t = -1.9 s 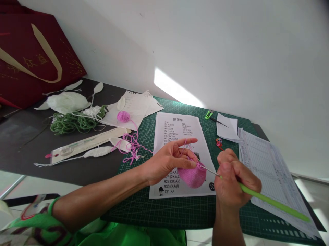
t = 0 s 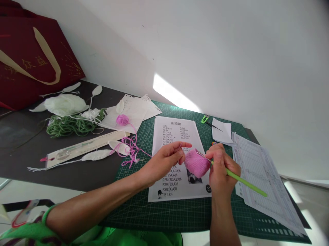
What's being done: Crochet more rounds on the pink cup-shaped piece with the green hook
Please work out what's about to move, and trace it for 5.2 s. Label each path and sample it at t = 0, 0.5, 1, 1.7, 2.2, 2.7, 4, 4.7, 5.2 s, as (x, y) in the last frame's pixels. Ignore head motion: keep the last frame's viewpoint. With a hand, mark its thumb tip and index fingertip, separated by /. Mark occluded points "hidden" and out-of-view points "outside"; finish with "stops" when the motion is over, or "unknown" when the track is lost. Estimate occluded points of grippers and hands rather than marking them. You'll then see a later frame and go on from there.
green crochet hook: (231, 174) (224, 173) (225, 177) (223, 172) (224, 175) (227, 175) (214, 184) (220, 198) (229, 194)
pink cup-shaped crochet piece: (197, 164) (194, 171) (191, 173) (191, 174) (190, 172) (190, 174) (185, 158) (190, 172) (188, 169)
left hand: (188, 151)/(194, 147) (200, 168)/(184, 125) (198, 165)/(185, 128) (197, 167)/(186, 129) (196, 166)/(185, 129) (197, 165)/(186, 132) (188, 158)/(184, 134) (200, 164)/(189, 137) (196, 161)/(187, 134)
right hand: (216, 152)/(205, 162) (204, 153)/(198, 166) (203, 156)/(200, 168) (203, 156)/(197, 166) (203, 155)/(197, 167) (207, 157)/(199, 168) (193, 157)/(194, 171) (206, 170)/(197, 171) (207, 165)/(197, 167)

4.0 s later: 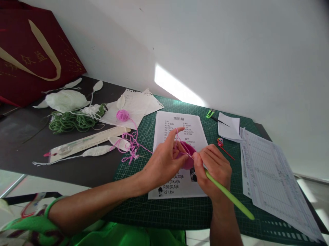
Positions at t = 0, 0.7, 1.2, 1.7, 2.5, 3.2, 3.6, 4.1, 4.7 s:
green crochet hook: (218, 184) (225, 202) (236, 198) (242, 192) (231, 193) (238, 189) (240, 185) (244, 186) (239, 194)
pink cup-shaped crochet piece: (187, 156) (192, 171) (190, 168) (191, 170) (193, 174) (195, 173) (196, 175) (189, 174) (189, 163)
left hand: (190, 156)/(186, 129) (202, 163)/(192, 133) (199, 160)/(190, 130) (200, 164)/(195, 135) (201, 168)/(191, 125) (203, 167)/(191, 125) (201, 166)/(192, 127) (199, 164)/(191, 126) (198, 161)/(189, 125)
right hand: (195, 155)/(196, 170) (209, 170)/(199, 170) (211, 164)/(199, 167) (219, 164)/(205, 171) (214, 163)/(202, 166) (213, 159)/(206, 171) (222, 159)/(206, 169) (217, 163)/(204, 172) (205, 162)/(205, 177)

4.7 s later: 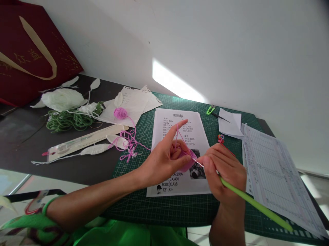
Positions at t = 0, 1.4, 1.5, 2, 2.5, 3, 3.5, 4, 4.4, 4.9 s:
green crochet hook: (239, 192) (247, 199) (251, 200) (251, 193) (236, 181) (233, 196) (236, 183) (240, 176) (232, 171) (228, 172)
pink cup-shaped crochet piece: (187, 160) (189, 167) (189, 168) (193, 172) (195, 174) (196, 169) (196, 158) (194, 162) (187, 162) (183, 166)
left hand: (196, 158)/(187, 121) (199, 159)/(190, 127) (199, 159)/(190, 127) (200, 163)/(194, 131) (202, 165)/(195, 132) (191, 147)/(197, 141) (192, 152)/(195, 149) (186, 147)/(188, 143) (179, 140)/(180, 134) (176, 139)/(179, 134)
right hand: (204, 159)/(203, 174) (214, 160)/(214, 180) (216, 160)/(216, 181) (220, 159)/(214, 175) (211, 152)/(205, 169) (221, 170)/(205, 167) (218, 158)/(206, 153) (228, 157)/(206, 155) (227, 160)/(199, 159) (221, 164)/(194, 162)

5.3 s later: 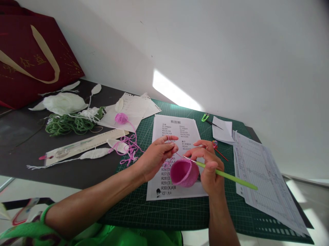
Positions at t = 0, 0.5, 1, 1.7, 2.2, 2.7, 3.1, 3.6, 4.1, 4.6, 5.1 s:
green crochet hook: (218, 172) (225, 171) (226, 171) (228, 173) (228, 168) (222, 170) (225, 172) (224, 173) (229, 181) (229, 183) (220, 178)
pink cup-shaped crochet piece: (185, 173) (185, 165) (192, 158) (189, 166) (188, 165) (189, 167) (191, 170) (188, 168) (192, 167) (193, 169) (181, 181)
left hand: (176, 143)/(178, 138) (178, 142)/(180, 138) (196, 167)/(193, 139) (190, 160)/(190, 138) (189, 156)/(188, 138) (197, 160)/(192, 141) (196, 160)/(190, 139) (191, 152)/(188, 138) (182, 144)/(188, 146) (184, 149)/(186, 150) (175, 137)/(179, 135)
right hand: (213, 166)/(191, 165) (220, 160)/(195, 159) (222, 156)/(199, 157) (218, 157)/(197, 159) (223, 153)/(200, 162) (217, 155)/(194, 164) (226, 158)/(194, 162) (221, 159)/(194, 161) (226, 167)/(199, 161) (221, 165)/(200, 159) (211, 164)/(193, 179)

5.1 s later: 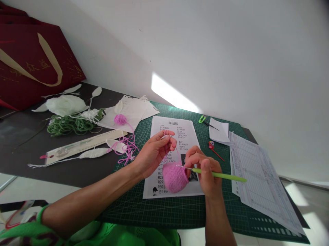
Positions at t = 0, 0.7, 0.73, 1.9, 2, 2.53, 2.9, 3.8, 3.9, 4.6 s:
green crochet hook: (212, 174) (213, 169) (212, 169) (219, 169) (220, 169) (222, 169) (217, 178) (217, 170) (212, 169) (208, 168)
pink cup-shaped crochet piece: (175, 178) (179, 177) (179, 177) (185, 170) (183, 169) (182, 168) (183, 169) (185, 168) (178, 161) (177, 160)
left hand: (171, 137)/(174, 135) (175, 137)/(179, 134) (176, 137)/(180, 134) (189, 160)/(191, 144) (188, 159)/(190, 143) (187, 156)/(187, 140) (189, 159)/(189, 143) (170, 132)/(176, 128) (169, 131)/(175, 127) (164, 130)/(169, 125)
right hand: (203, 161)/(187, 177) (212, 154)/(191, 173) (212, 154)/(191, 173) (212, 151)/(190, 161) (214, 151)/(191, 159) (222, 154)/(192, 158) (208, 160)/(190, 160) (205, 153)/(193, 165) (199, 152)/(189, 164) (191, 151)/(186, 164)

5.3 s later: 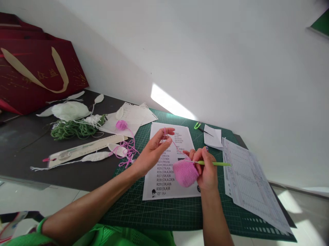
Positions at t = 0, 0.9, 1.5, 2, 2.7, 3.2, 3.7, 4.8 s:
green crochet hook: (208, 163) (234, 210) outside outside hidden hidden outside outside
pink cup-shaped crochet piece: (186, 173) (195, 215) outside outside outside outside outside outside
left hand: (171, 138)/(176, 132) (202, 207)/(202, 204) outside outside outside outside (165, 188)/(168, 201) (148, 199)/(151, 177)
right hand: (205, 148)/(195, 165) (225, 183)/(203, 201) outside outside outside outside outside (259, 229)/outside

